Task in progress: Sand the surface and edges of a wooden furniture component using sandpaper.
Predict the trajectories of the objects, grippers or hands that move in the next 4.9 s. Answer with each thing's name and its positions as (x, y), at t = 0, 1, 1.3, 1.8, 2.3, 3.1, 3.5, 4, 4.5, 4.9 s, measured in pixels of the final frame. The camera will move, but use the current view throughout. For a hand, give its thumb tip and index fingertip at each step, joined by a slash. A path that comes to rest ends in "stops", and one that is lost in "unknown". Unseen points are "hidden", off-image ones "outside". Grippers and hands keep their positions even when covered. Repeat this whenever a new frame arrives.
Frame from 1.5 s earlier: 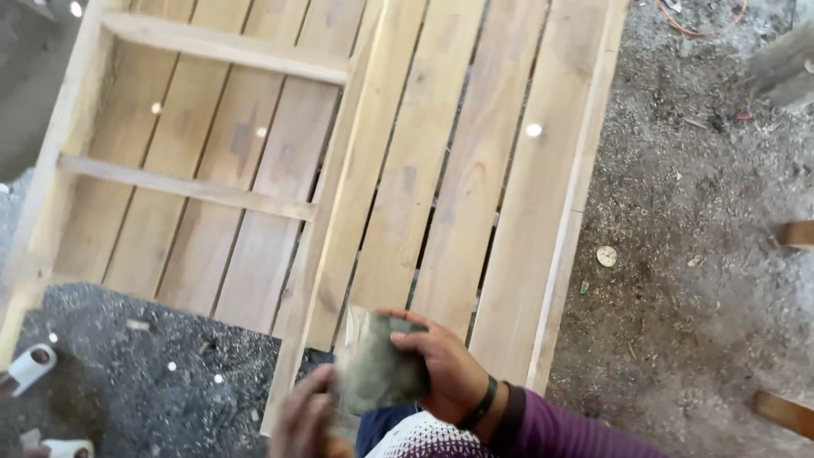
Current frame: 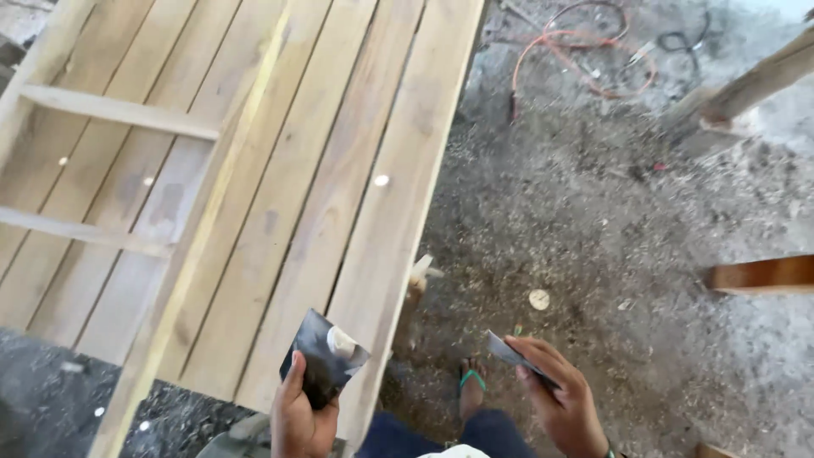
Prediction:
dark metal plate with a blob of putty: (324, 358) (299, 214) (226, 211) (140, 166) (162, 159) (208, 196) (249, 207) (236, 202) (216, 195) (185, 169)
thin grey metal scraper blade: (516, 358) (320, 167) (297, 135) (241, 30) (242, 31) (253, 40) (226, 15) (223, 27) (252, 27) (244, 31)
left hand: (292, 354)/(311, 340) (288, 217)/(310, 220) (205, 227)/(221, 221) (116, 176)/(122, 177) (142, 169)/(148, 168) (189, 198)/(205, 208) (225, 208)/(245, 225) (213, 198)/(233, 219) (215, 205)/(200, 202) (167, 174)/(183, 176)
right hand: (520, 369)/(512, 342) (351, 200)/(316, 196) (321, 138)/(291, 144) (262, 42)/(234, 44) (261, 41)/(236, 46) (267, 53)/(251, 53) (239, 16)/(227, 28) (232, 17)/(225, 39) (265, 40)/(245, 37) (259, 46)/(238, 43)

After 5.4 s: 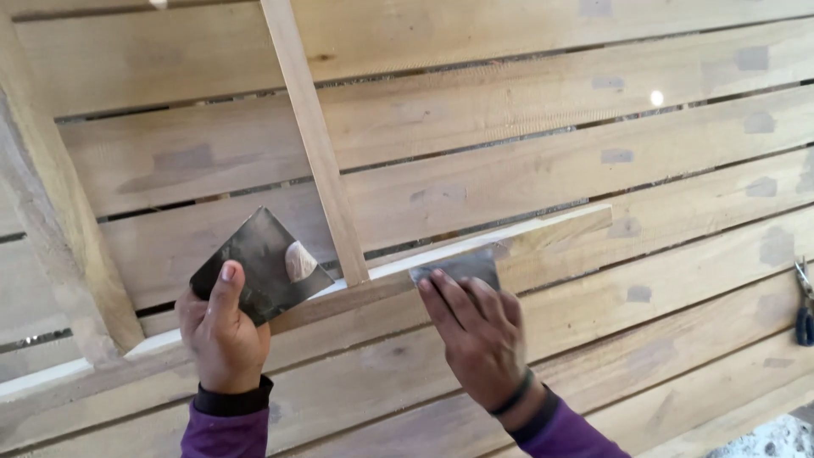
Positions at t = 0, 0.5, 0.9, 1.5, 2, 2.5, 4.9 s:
dark metal plate with a blob of putty: (261, 267) (253, 269) (245, 267) (246, 265) (249, 256) (100, 421) hidden
thin grey metal scraper blade: (458, 272) (475, 270) (410, 321) (478, 276) (479, 265) (382, 345) outside
left hand: (224, 269)/(245, 261) (210, 264)/(231, 253) (202, 265)/(213, 251) (205, 265)/(218, 244) (204, 257)/(212, 240) (29, 448)/(47, 409) unknown
right hand: (452, 315)/(428, 282) (477, 297)/(467, 259) (402, 350)/(382, 307) (458, 320)/(439, 286) (478, 296)/(470, 257) (383, 375)/(354, 337) outside

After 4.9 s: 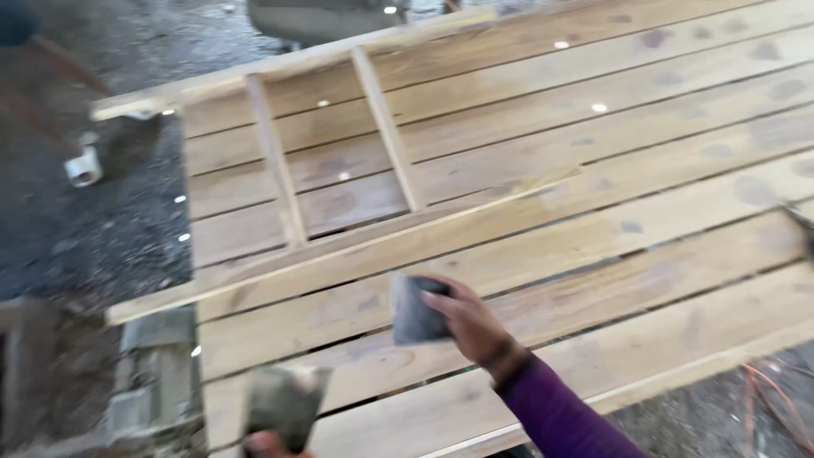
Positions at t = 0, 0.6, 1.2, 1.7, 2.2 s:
dark metal plate with a blob of putty: hidden outside outside outside (285, 379)
thin grey metal scraper blade: (420, 308) (521, 419) outside outside (331, 360)

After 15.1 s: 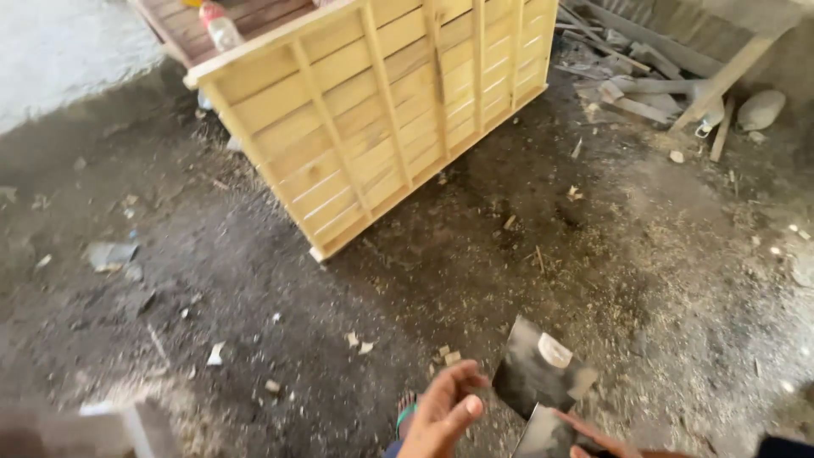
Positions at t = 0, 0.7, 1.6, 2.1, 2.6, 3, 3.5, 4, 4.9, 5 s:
dark metal plate with a blob of putty: (541, 370) (508, 133) outside outside (564, 48) (611, 90) (582, 108) (576, 108) stops
thin grey metal scraper blade: (549, 435) (594, 212) outside outside (523, 29) (520, 68) (507, 111) (508, 111) (511, 113) (507, 108)
left hand: (473, 397)/(473, 367) (492, 127)/(501, 130) outside outside (567, 48)/(566, 53) (616, 92)/(614, 94) (585, 110)/(584, 110) (579, 111)/(579, 117) (577, 110)/(573, 111) (575, 110)/(573, 111)
right hand: outside/(555, 432) (613, 208)/(603, 204) outside outside (568, 11)/(569, 18) (518, 70)/(518, 78) (506, 120)/(503, 120) (524, 135)/(520, 134) (530, 145)/(525, 146) (530, 144)/(527, 144)

